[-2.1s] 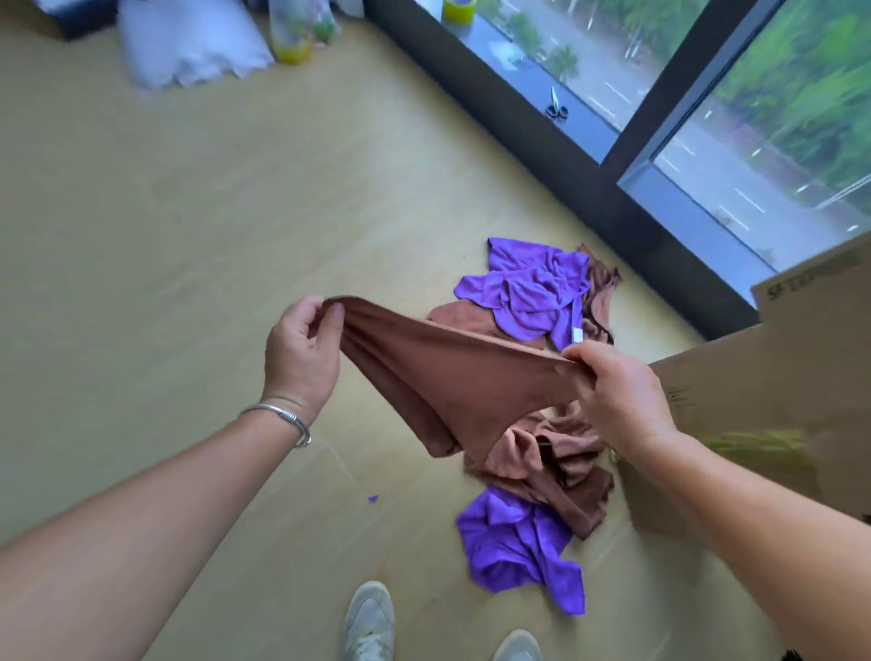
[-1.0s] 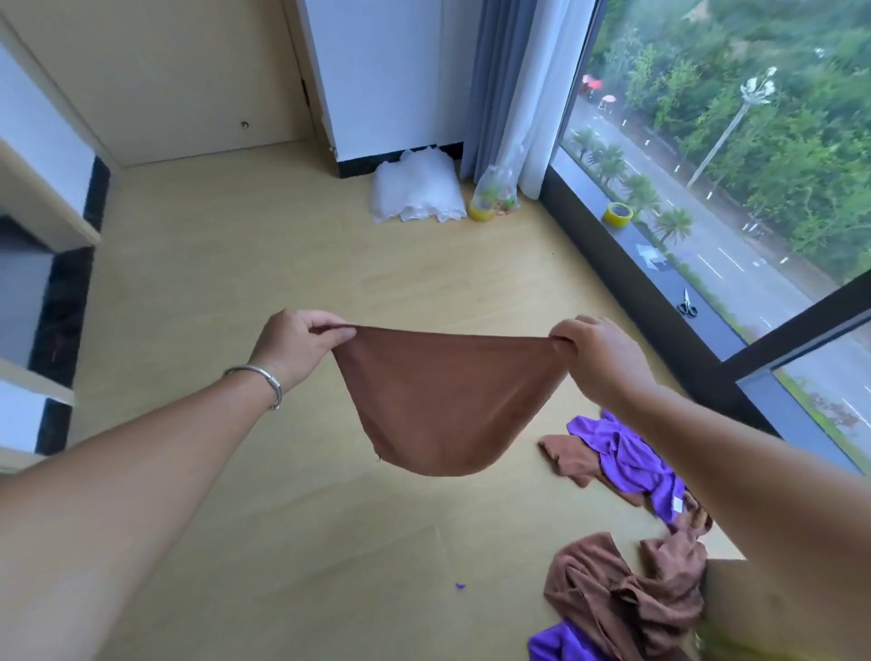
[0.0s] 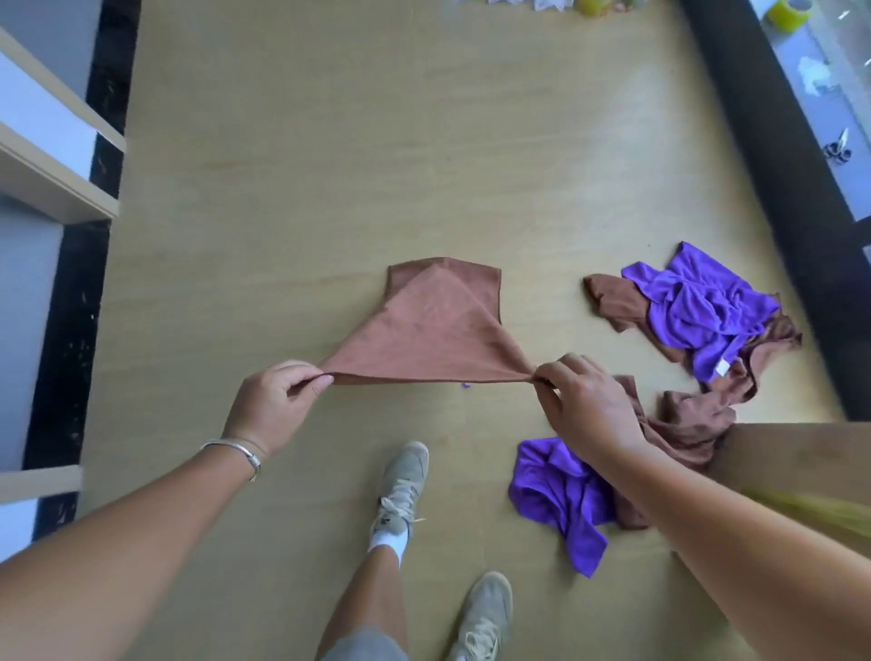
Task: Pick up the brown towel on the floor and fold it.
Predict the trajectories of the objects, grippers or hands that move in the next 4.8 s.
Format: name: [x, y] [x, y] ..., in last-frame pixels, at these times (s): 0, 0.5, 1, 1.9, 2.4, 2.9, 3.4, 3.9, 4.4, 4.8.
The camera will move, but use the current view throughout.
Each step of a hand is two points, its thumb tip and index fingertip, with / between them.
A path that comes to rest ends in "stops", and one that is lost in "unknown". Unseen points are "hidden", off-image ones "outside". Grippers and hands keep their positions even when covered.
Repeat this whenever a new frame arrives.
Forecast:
brown towel: [438, 327] [431, 407] [441, 397] [445, 397] [447, 359] [442, 333] [443, 335] [429, 320] [352, 106] hidden
left hand: [325, 380]/[323, 382] [360, 442]/[363, 441] [382, 362]/[382, 364] [444, 379]/[443, 350] [443, 343]/[441, 315] [426, 376]/[433, 350] [398, 381]/[402, 375] [372, 315]/[376, 313] outside/[153, 35] unknown
right hand: [540, 383]/[542, 381] [522, 465]/[517, 464] [512, 372]/[507, 369] [461, 380]/[468, 354] [459, 343]/[467, 317] [457, 371]/[459, 343] [470, 391]/[464, 377] [477, 349]/[472, 327] [525, 25]/outside unknown

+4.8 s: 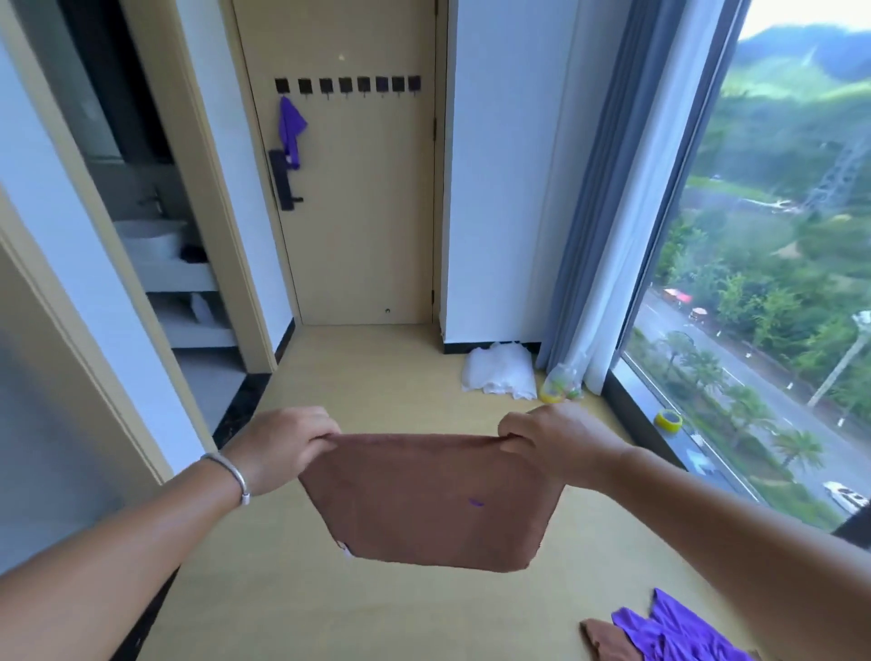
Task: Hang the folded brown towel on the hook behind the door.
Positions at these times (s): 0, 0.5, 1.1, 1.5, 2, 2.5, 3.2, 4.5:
brown towel: [433, 497] [360, 431] [349, 323] [400, 261] [391, 236] [346, 201] [350, 171] [329, 148]
left hand: [337, 436]/[340, 447] [234, 307]/[238, 329] [300, 261]/[261, 260] [347, 200]/[324, 207] [349, 186]/[338, 187] [314, 163]/[306, 165] [323, 133]/[314, 140] [310, 118]/[307, 122]
right hand: [500, 436]/[505, 435] [446, 303]/[451, 315] [393, 247]/[420, 248] [419, 201]/[434, 203] [412, 188]/[414, 191] [367, 159]/[370, 162] [360, 130]/[365, 133] [339, 116]/[338, 118]

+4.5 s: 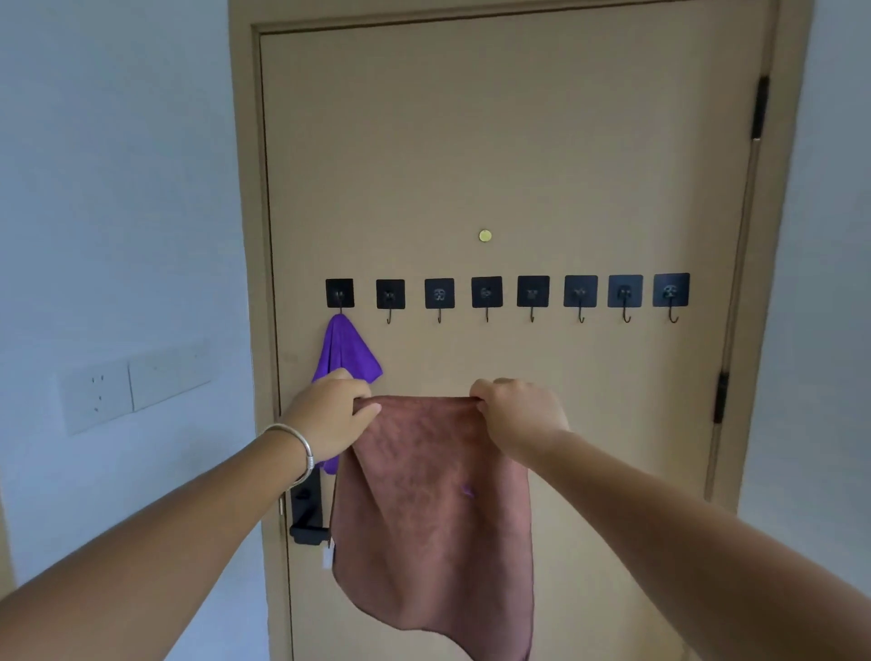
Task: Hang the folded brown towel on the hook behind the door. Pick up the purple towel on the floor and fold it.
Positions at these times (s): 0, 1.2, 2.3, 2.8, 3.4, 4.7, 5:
brown towel: [433, 518] [387, 370] [387, 395] [380, 400] [370, 397] hidden hidden
left hand: [377, 402]/[366, 415] [359, 296]/[342, 308] [372, 337]/[364, 330] [370, 349]/[378, 351] [356, 354]/[359, 364] [519, 484]/[571, 456] outside
right hand: [483, 395]/[478, 397] [404, 295]/[413, 299] [401, 336]/[404, 329] [388, 357]/[384, 353] [382, 366]/[380, 358] [536, 551]/[598, 529] outside

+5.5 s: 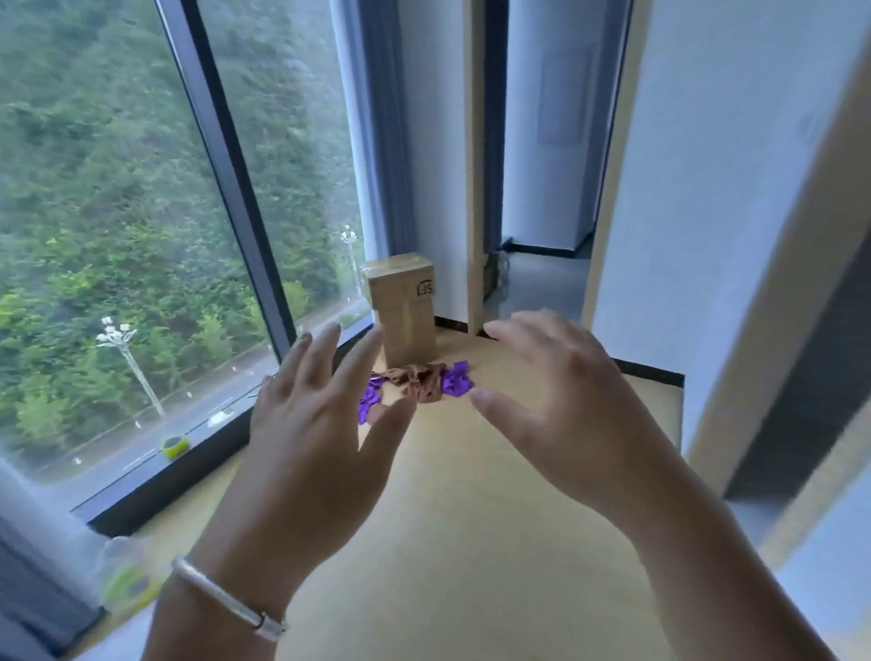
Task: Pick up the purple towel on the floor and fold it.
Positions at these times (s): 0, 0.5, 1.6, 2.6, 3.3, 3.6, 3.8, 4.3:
left hand: [407, 386]/[378, 310] [634, 319]/[613, 271] [652, 214]/[649, 188] [652, 174]/[648, 159] [606, 175]/[601, 164] [583, 169]/[574, 160] [561, 174]/[552, 165] [499, 194]/[490, 184]
right hand: [472, 385]/[479, 323] [678, 342]/[697, 304] [662, 224]/[675, 207] [668, 181]/[676, 168] [616, 174]/[618, 166] [592, 171]/[589, 166] [571, 174]/[566, 170] [512, 192]/[503, 187]

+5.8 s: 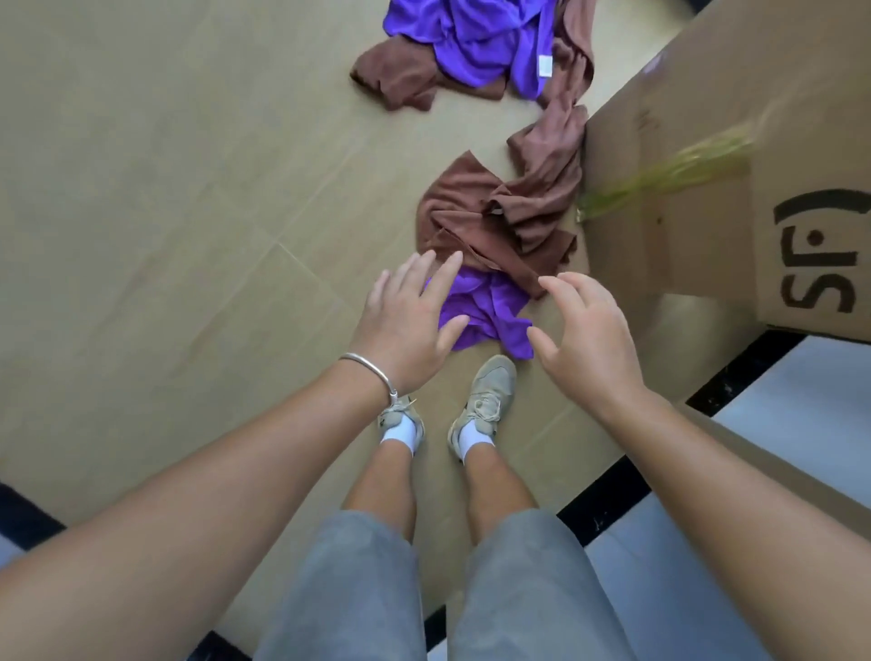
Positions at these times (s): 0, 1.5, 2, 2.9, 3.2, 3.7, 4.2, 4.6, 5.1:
purple towel: [486, 308] [471, 308] [434, 292] [418, 286] [398, 250] [270, 127] outside outside outside
left hand: [462, 311]/[453, 248] [436, 311]/[437, 310] [363, 276]/[371, 272] [391, 243]/[392, 242] [301, 151]/[303, 148] [23, 28]/outside outside unknown
right hand: [535, 332]/[547, 282] [507, 315]/[506, 313] [479, 278]/[474, 264] [453, 278]/[455, 280] [455, 246]/[454, 250] [341, 48]/[367, 43] outside outside [97, 164]/[100, 173]

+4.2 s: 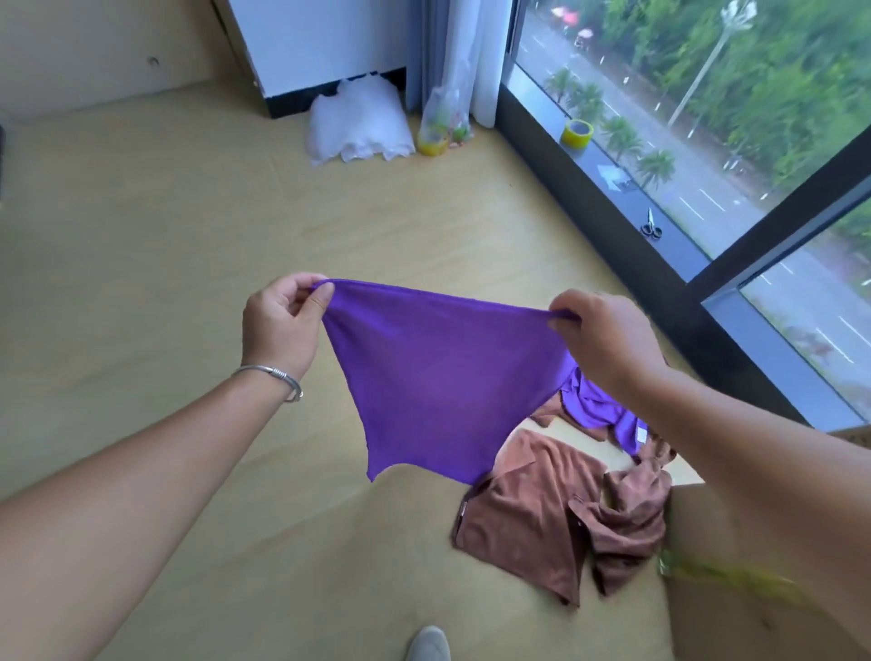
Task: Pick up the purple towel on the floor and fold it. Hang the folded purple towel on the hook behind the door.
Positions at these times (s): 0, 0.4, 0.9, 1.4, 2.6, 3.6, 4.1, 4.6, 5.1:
purple towel: [438, 375] [361, 320] [342, 492] [361, 549] [402, 515] [382, 452] [381, 452] [369, 443] [264, 404]
left hand: [327, 283]/[329, 282] [198, 250]/[198, 248] [209, 531]/[211, 536] [278, 592]/[281, 594] [340, 473]/[336, 469] [358, 512]/[354, 481] [351, 525]/[349, 519] [322, 497]/[320, 492] [34, 409]/[135, 397]
right hand: [559, 318]/[552, 315] [492, 267]/[487, 270] [468, 473]/[461, 475] [450, 558]/[452, 541] [426, 446]/[425, 432] [428, 487]/[417, 460] [439, 490]/[434, 477] [428, 448]/[437, 448] [409, 300]/[360, 300]

